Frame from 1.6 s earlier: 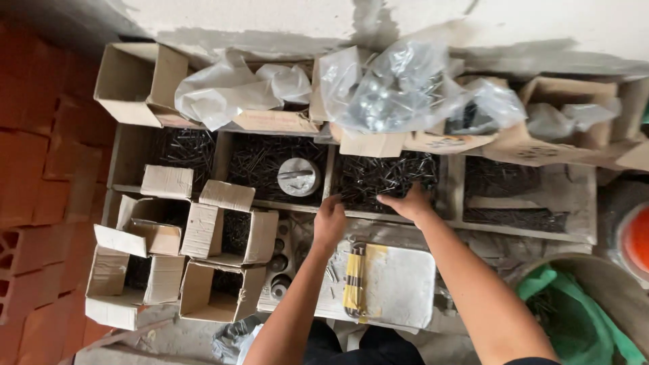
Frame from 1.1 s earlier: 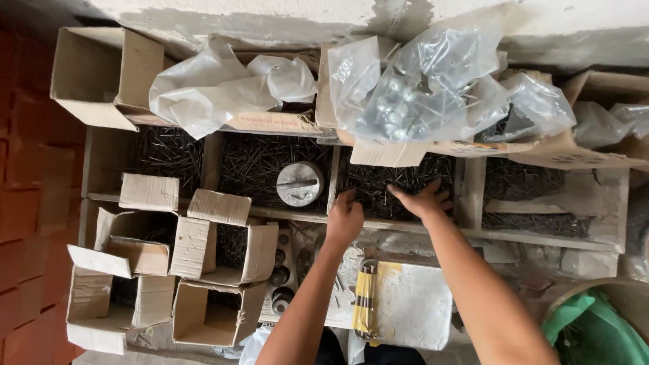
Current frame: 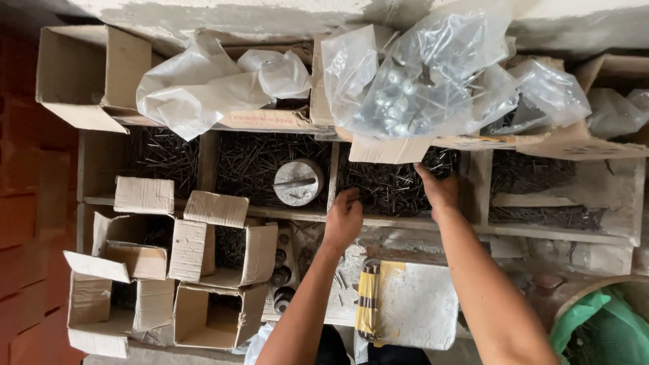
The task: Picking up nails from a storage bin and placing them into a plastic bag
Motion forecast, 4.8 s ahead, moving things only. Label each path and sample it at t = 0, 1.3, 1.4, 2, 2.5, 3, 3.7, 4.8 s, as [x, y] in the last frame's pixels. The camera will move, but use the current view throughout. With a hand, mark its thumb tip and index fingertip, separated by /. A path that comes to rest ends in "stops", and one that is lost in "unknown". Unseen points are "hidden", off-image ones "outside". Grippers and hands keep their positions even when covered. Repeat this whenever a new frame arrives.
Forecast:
handful of nails: hidden [426, 162] [424, 163] [421, 162] [440, 167] [451, 186] [440, 199] outside
left hand: [358, 203]/[358, 190] [363, 203]/[361, 192] [363, 202]/[361, 191] [363, 202]/[361, 192] [362, 200]/[360, 190] [368, 209]/[370, 196] [353, 249]/[359, 238] outside
right hand: [414, 166]/[433, 172] [403, 159]/[432, 160] [404, 163]/[432, 161] [393, 154]/[424, 151] [422, 168]/[436, 168] [452, 173]/[455, 176] [441, 187]/[444, 186] outside

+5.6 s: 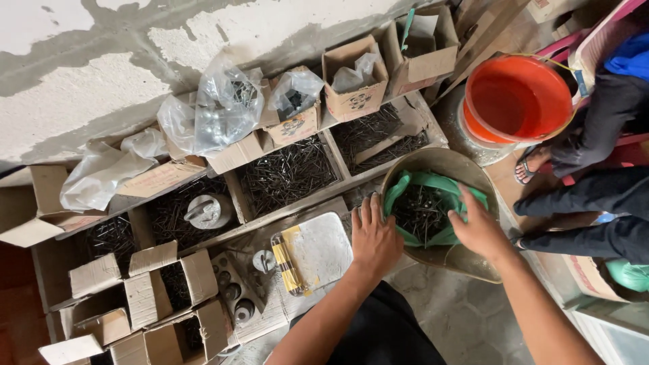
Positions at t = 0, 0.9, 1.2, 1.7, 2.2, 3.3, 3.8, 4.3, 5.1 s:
small metal scale weight: [232, 291] [232, 291] [232, 291] [234, 292] [268, 303] [305, 259] stops
left hand: [398, 236]/[389, 224] [354, 248]/[359, 232] [243, 308]/[236, 303] [244, 293]/[234, 296] [277, 304]/[264, 299] [317, 266]/[301, 254] [313, 270]/[298, 253] [309, 277]/[295, 257] [291, 293]/[281, 276]
right hand: [450, 215]/[463, 186] [406, 226]/[397, 213] [304, 309]/[293, 298] [294, 338]/[286, 323] [320, 324]/[319, 299] [314, 284]/[310, 259] [318, 283]/[315, 256] [315, 283]/[313, 253] [316, 286]/[322, 256]

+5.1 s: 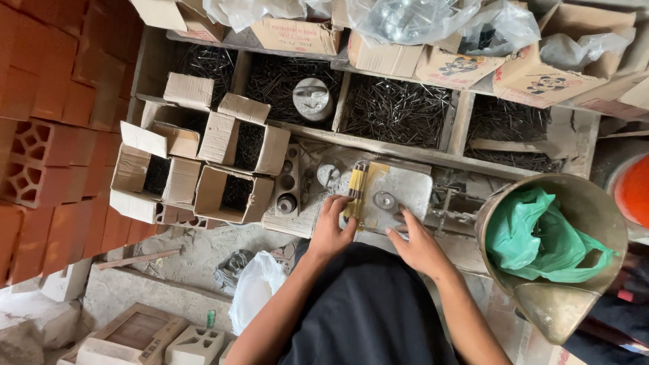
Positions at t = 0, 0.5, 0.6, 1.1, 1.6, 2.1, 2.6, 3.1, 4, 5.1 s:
small metal scale weight: [385, 201] [385, 201] [383, 201] [348, 194] [287, 185] [284, 180] stops
large metal scale weight: [286, 204] [286, 204] [285, 205] [282, 204] [278, 212] [265, 220] [262, 217] [363, 199] [384, 192] [385, 194]
left hand: [353, 218]/[353, 199] [298, 218]/[282, 211] [296, 215]/[277, 207] [295, 210]/[279, 201] [293, 216]/[277, 208] [277, 225]/[261, 220] [271, 226]/[256, 219] [372, 211]/[354, 194] [397, 202]/[381, 187] [311, 179]/[310, 176]
right hand: [388, 229]/[403, 207] [379, 222]/[403, 189] [369, 214]/[388, 181] [337, 205]/[345, 185] [282, 191]/[289, 177] [288, 197]/[308, 194] [294, 203]/[286, 204] [361, 260]/[361, 251] [397, 252]/[398, 241] [383, 131]/[417, 114]

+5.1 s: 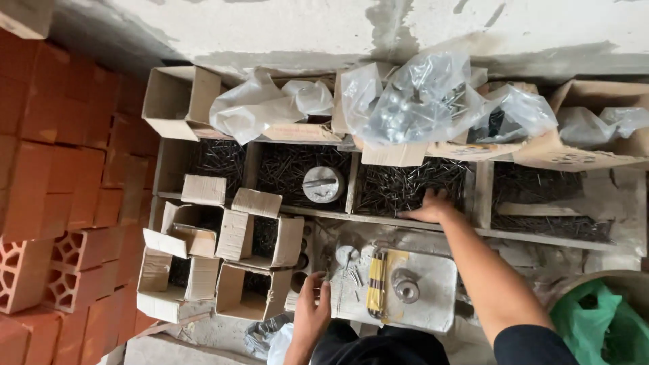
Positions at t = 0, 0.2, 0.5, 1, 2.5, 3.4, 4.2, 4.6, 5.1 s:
handful of nails: hidden hidden [424, 191] [414, 196] [422, 183] [491, 209] [641, 325] [618, 332] [605, 333]
left hand: [326, 283]/[325, 275] [345, 262]/[345, 256] [360, 253]/[360, 247] [354, 265]/[354, 261] [392, 183]/[403, 189] [475, 194]/[499, 201] [611, 304]/[646, 327] [602, 309]/[582, 318] outside/[571, 337]
right hand: [397, 212]/[432, 187] [397, 213]/[422, 184] [404, 214]/[418, 189] [402, 209]/[417, 189] [430, 191]/[453, 194] [488, 243]/[517, 233] [640, 357]/outside [599, 348]/[607, 358] [588, 344]/[600, 328]

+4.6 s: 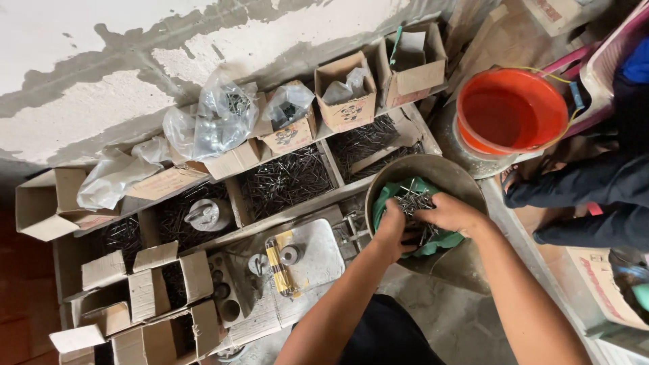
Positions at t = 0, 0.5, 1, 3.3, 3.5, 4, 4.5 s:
green plastic bag: [418, 218] [418, 218] [422, 217] [405, 197] stops
handful of nails: [414, 206] [412, 212] [412, 220] hidden hidden hidden hidden
left hand: [394, 196]/[404, 212] [413, 229]/[398, 227] [385, 216]/[382, 211] [253, 232]/[255, 218] [225, 257]/[228, 246] [207, 293]/[212, 285] [242, 305]/[248, 298]
right hand: [399, 221]/[418, 226] [404, 224]/[419, 213] [431, 212]/[433, 200] unknown

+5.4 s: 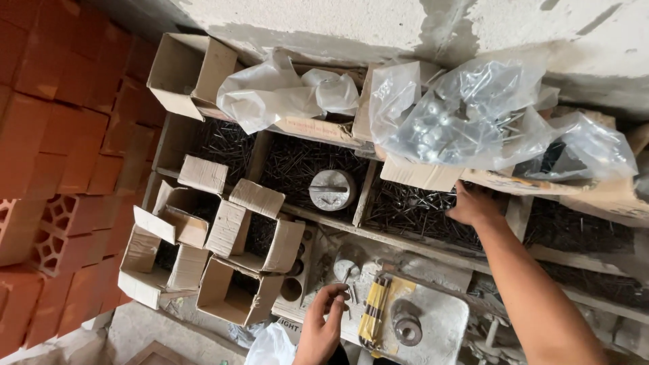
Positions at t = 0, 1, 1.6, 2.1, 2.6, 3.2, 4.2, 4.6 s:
handful of nails: hidden [444, 205] [442, 204] [440, 216] [442, 211] [483, 222] [516, 239] outside
left hand: [339, 294]/[347, 286] [330, 296]/[340, 288] [324, 306]/[333, 296] [308, 314]/[320, 302] [274, 311]/[287, 299] [310, 336]/[322, 326] [305, 344]/[320, 334] [358, 352]/[370, 344]
right hand: [448, 213]/[457, 177] [451, 221]/[444, 187] [449, 221]/[453, 195] [444, 230]/[442, 201] [441, 231]/[456, 193] [476, 220]/[498, 211] [515, 240]/[523, 233] [639, 354]/outside

